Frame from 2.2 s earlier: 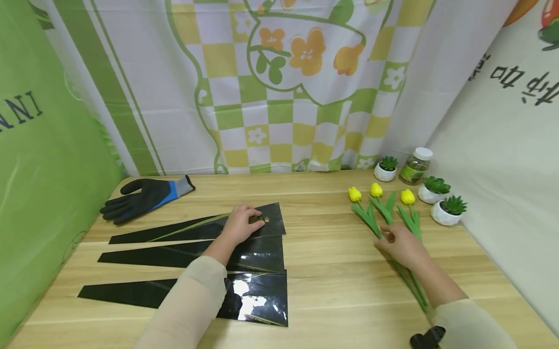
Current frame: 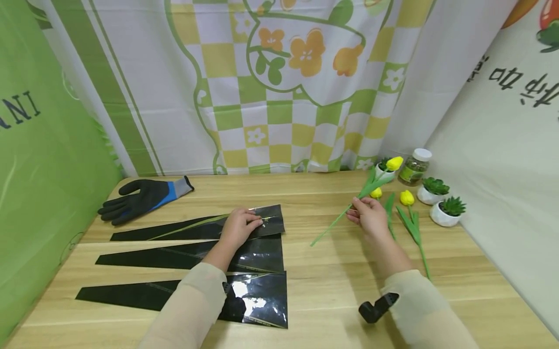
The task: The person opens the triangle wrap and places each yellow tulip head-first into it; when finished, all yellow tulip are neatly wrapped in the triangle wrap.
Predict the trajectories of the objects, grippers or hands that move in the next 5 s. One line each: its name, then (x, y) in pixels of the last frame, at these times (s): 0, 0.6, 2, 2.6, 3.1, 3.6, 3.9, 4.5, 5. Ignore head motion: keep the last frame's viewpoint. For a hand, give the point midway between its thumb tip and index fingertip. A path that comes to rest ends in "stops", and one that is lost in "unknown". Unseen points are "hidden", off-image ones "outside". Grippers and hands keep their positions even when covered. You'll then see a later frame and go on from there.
yellow tulip: (358, 199) (350, 200) (290, 209) (287, 210) (288, 215) (288, 218) (287, 217) (287, 218) (277, 219)
right hand: (358, 199) (348, 198) (291, 209) (290, 212) (297, 216) (304, 209) (308, 209) (309, 213) (295, 216)

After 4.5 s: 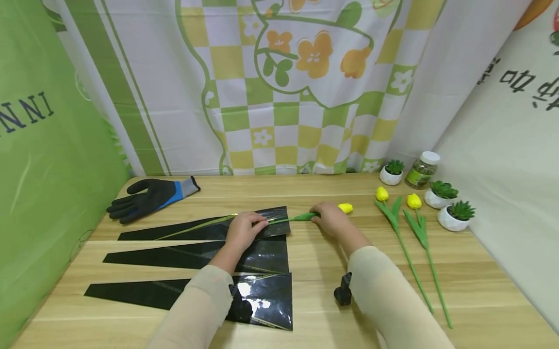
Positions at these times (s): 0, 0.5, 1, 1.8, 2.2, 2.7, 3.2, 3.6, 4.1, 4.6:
yellow tulip: (293, 219) (283, 220) (275, 221) (275, 221) (271, 221) (253, 222) (239, 223) (233, 223) stops
right hand: (314, 215) (300, 218) (298, 216) (329, 212) (324, 212) (307, 213) (296, 217) (293, 220) (290, 220) (301, 218)

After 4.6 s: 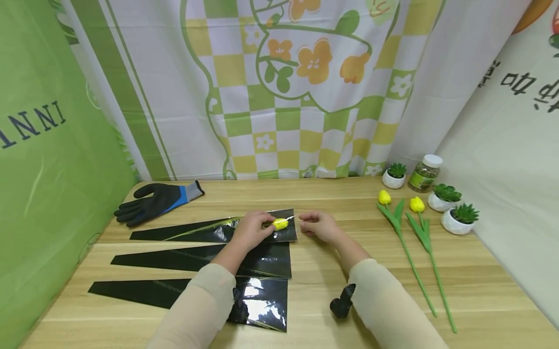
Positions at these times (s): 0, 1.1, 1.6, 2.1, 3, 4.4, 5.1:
yellow tulip: (401, 238) (401, 238) (401, 238) (401, 238) (401, 240) (366, 219) (367, 222)
left hand: (280, 223) (282, 214) (279, 210) (276, 207) (271, 243) (273, 253) (275, 248)
right hand: (303, 221) (387, 239) (406, 248) (409, 251) (407, 253) (360, 234) (348, 228)

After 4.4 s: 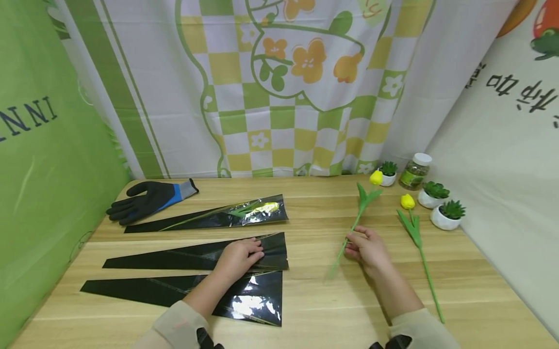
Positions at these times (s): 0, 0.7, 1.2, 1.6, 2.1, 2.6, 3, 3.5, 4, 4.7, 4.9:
yellow tulip: (359, 215) (360, 218) (342, 222) (329, 229) (323, 237) (319, 239) (319, 239) (321, 237) (322, 240) (298, 247) (291, 248)
right hand: (353, 231) (342, 225) (320, 230) (310, 237) (307, 243) (309, 244) (322, 234) (337, 232) (338, 238) (316, 245) (309, 245)

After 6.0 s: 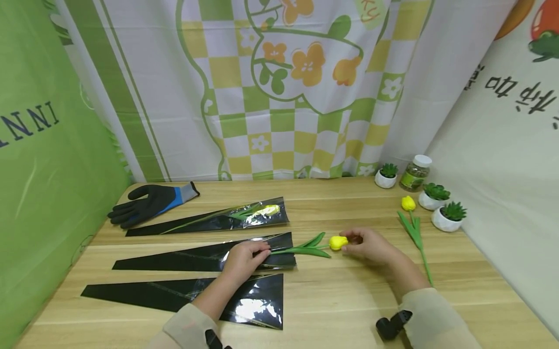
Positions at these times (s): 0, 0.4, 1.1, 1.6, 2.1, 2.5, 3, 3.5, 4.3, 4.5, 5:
yellow tulip: (288, 251) (280, 250) (255, 251) (241, 252) (233, 253) (231, 253) (229, 252) (229, 244) (228, 238) stops
black triangular flower wrap: (218, 258) (218, 258) (219, 258) (219, 258) (219, 258) (220, 258) (218, 256) (219, 249) (220, 242) stops
left hand: (275, 248) (275, 248) (275, 246) (274, 245) (275, 245) (276, 246) (275, 246) (276, 238) (274, 231) stops
right hand: (343, 241) (335, 243) (307, 244) (296, 246) (291, 247) (291, 247) (319, 239) (369, 234) (427, 248) stops

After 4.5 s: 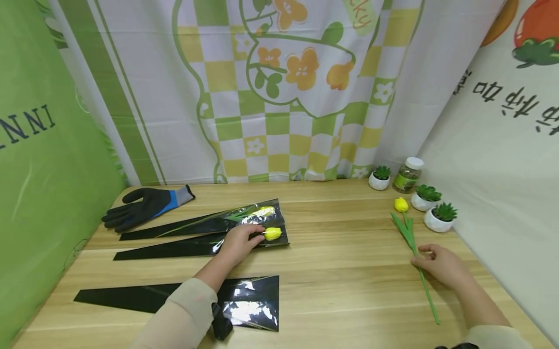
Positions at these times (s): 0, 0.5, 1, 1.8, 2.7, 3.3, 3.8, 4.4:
yellow tulip: (414, 250) (415, 250) (416, 250) (392, 240) (362, 233) (351, 233) (345, 237) (320, 250)
black triangular flower wrap: (195, 300) (195, 300) (195, 300) (196, 299) (212, 286) stops
left hand: (270, 233) (271, 233) (265, 243) (269, 285) (284, 277) (286, 275) (285, 269) (287, 268)
right hand: (418, 250) (417, 250) (418, 250) (395, 242) (363, 236) (351, 235) (344, 237) (319, 251)

